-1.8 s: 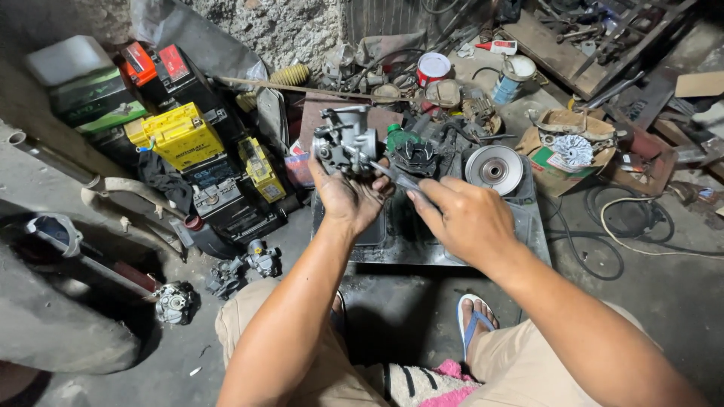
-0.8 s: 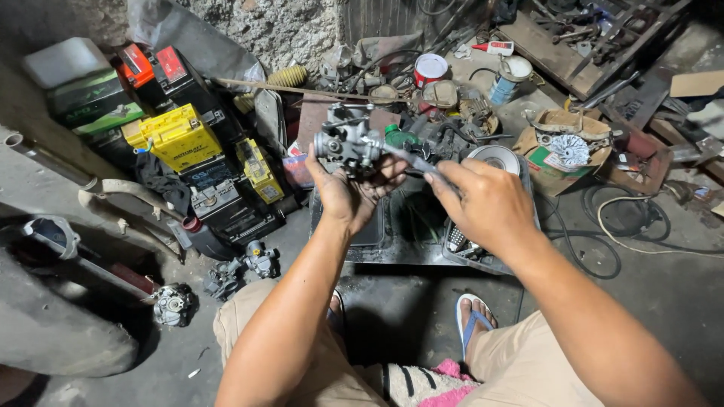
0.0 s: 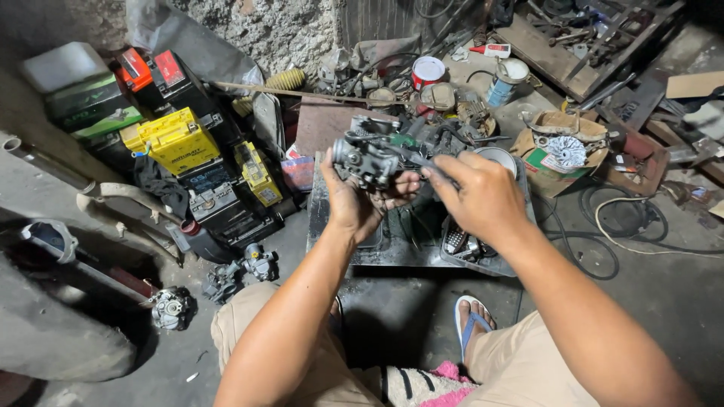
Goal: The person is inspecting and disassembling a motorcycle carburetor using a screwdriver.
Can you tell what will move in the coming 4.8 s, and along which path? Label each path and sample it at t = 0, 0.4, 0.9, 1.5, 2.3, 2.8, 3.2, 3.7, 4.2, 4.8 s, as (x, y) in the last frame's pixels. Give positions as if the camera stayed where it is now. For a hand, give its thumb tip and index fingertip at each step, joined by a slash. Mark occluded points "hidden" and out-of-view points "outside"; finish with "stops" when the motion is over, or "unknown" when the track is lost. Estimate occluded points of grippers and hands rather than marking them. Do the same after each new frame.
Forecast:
silver metal carburetor: (368, 155) (346, 150) (355, 152) (370, 160) (370, 147) (390, 161) (388, 162) (400, 162) (405, 159) (395, 155)
small green and grey brush: (413, 157) (430, 148) (425, 148) (435, 153) (454, 136) (434, 148) (423, 147) (430, 145) (435, 143) (426, 157)
left hand: (322, 148)/(397, 160) (310, 157)/(385, 159) (326, 151)/(389, 161) (332, 146)/(394, 159) (349, 148)/(376, 147) (400, 175)/(364, 164) (406, 189)/(351, 157) (397, 196)/(374, 153) (398, 194)/(389, 155) (394, 188)/(364, 145)
right hand: (432, 175)/(435, 166) (448, 153)/(455, 154) (446, 155)/(457, 161) (459, 156)/(466, 159) (476, 143)/(482, 150) (451, 156)/(461, 160) (442, 163)/(457, 162) (446, 164)/(460, 159) (451, 165)/(463, 158) (443, 174)/(456, 177)

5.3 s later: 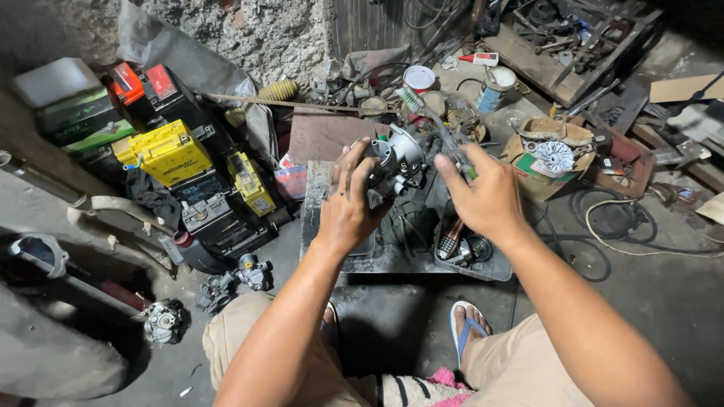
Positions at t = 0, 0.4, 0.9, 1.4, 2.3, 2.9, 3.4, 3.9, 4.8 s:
silver metal carburetor: (396, 162) (405, 170) (394, 174) (355, 152) (343, 146) (331, 114) (344, 131) (348, 128) (342, 127)
small green and grey brush: (441, 133) (427, 137) (425, 138) (408, 193) (401, 198) (422, 146) (397, 156) (400, 154) (396, 159)
left hand: (392, 194)/(378, 160) (404, 206)/(388, 163) (389, 172)/(400, 180) (369, 162)/(366, 173) (346, 142)/(346, 140) (318, 102)/(306, 115) (324, 120)/(330, 123) (331, 104)/(342, 115) (328, 111)/(346, 115)
right hand: (439, 168)/(452, 162) (424, 162)/(428, 165) (416, 161)/(420, 166) (414, 206)/(419, 203) (418, 213)/(417, 202) (448, 173)/(443, 147) (408, 171)/(404, 154) (404, 163)/(408, 161) (404, 170)/(402, 160)

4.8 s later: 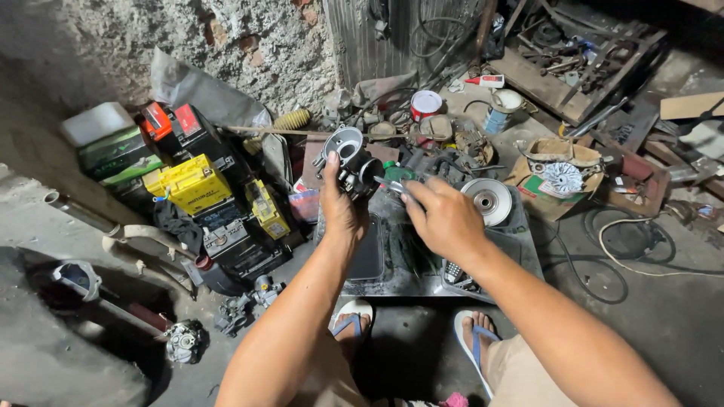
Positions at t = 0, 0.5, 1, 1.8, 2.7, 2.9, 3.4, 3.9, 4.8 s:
left hand: (335, 149)/(352, 150) (328, 151)/(347, 151) (329, 146)/(350, 150) (330, 143)/(351, 156) (333, 147)/(344, 160) (336, 146)/(343, 157) (334, 162)/(337, 170) (333, 164)/(331, 173) (348, 159)/(344, 171)
right hand: (406, 201)/(405, 190) (411, 195)/(411, 185) (407, 195)/(402, 200) (398, 204)/(406, 202) (406, 212)/(414, 207) (415, 199)/(422, 193) (403, 204)/(408, 194) (401, 202)/(412, 196) (404, 202)/(410, 204)

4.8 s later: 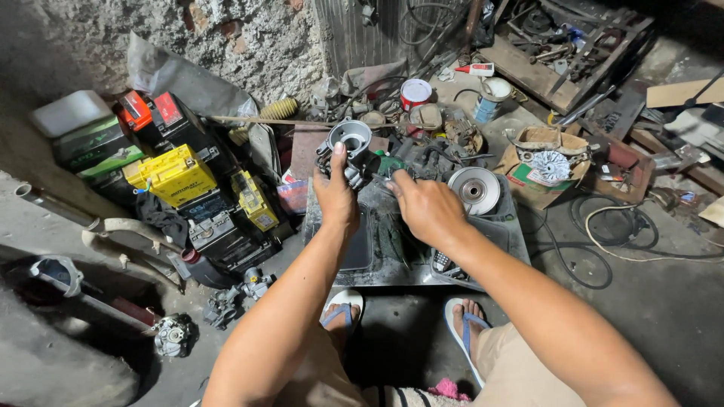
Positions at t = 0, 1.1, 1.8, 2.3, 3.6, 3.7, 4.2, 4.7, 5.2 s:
silver metal carburetor: (350, 153) (345, 153) (343, 152) (332, 147) (345, 147) (353, 148) (368, 153) (371, 158) (376, 159)
small green and grey brush: (389, 183) (393, 182) (394, 183) (390, 181) (415, 159) (413, 161) (417, 175) stops
left hand: (335, 148)/(333, 160) (328, 153)/(325, 165) (327, 146)/(325, 156) (320, 140)/(318, 146) (352, 149)/(319, 128) (363, 155)/(327, 125) (389, 171)/(341, 117) (395, 187)/(353, 120) (395, 191)/(357, 123)
right hand: (393, 191)/(399, 193) (399, 189)/(409, 194) (401, 190)/(404, 200) (398, 193)/(402, 194) (432, 175)/(434, 163) (427, 179)/(431, 166) (418, 190)/(434, 182) (428, 178)/(440, 175) (426, 181)/(440, 180)

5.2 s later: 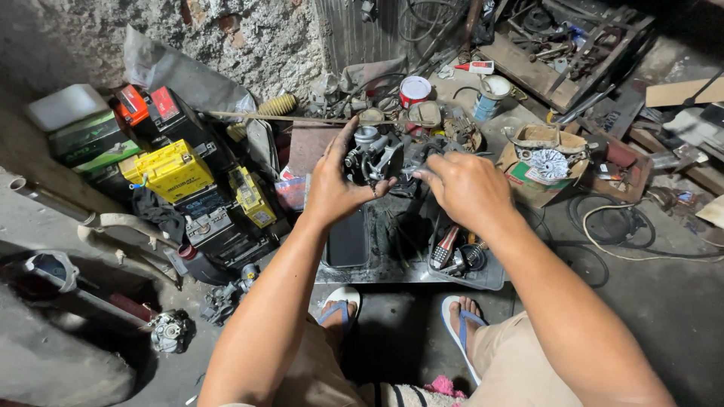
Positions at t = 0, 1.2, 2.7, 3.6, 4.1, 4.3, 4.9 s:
silver metal carburetor: (372, 155) (369, 157) (368, 158) (357, 159) (336, 145) (329, 142) (321, 145)
small green and grey brush: (416, 173) (409, 175) (413, 180) (404, 171) (407, 163) (407, 151) (387, 238)
left hand: (392, 187)/(353, 119) (389, 187)/(353, 125) (380, 191)/(351, 124) (377, 176)/(344, 129) (349, 143)/(327, 134) (317, 141)/(310, 138) (301, 129)/(306, 131)
right hand: (422, 178)/(437, 176) (413, 178)/(425, 187) (417, 187)/(420, 193) (411, 180)/(417, 172) (413, 173)/(418, 171) (422, 169)/(420, 175) (395, 243)/(394, 235)

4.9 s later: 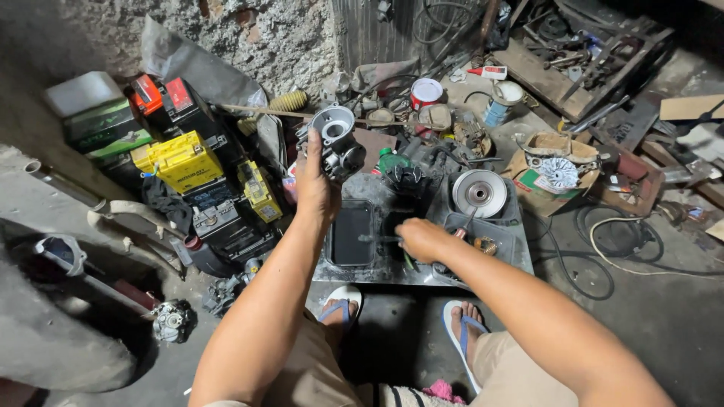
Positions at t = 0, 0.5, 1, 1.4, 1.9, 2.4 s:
small green and grey brush: (394, 239) (385, 232) (387, 239) (385, 230) (386, 236) (415, 153)
left hand: (316, 125)/(320, 127) (322, 124)/(336, 132) (312, 124)/(344, 135) (322, 133)/(343, 136) (280, 122)/(333, 132) (312, 134)/(319, 134)
right hand: (401, 244)/(400, 236) (401, 236)/(396, 230) (404, 241)/(401, 238) (404, 233)/(406, 232) (405, 235)/(399, 225) (427, 165)/(430, 174)

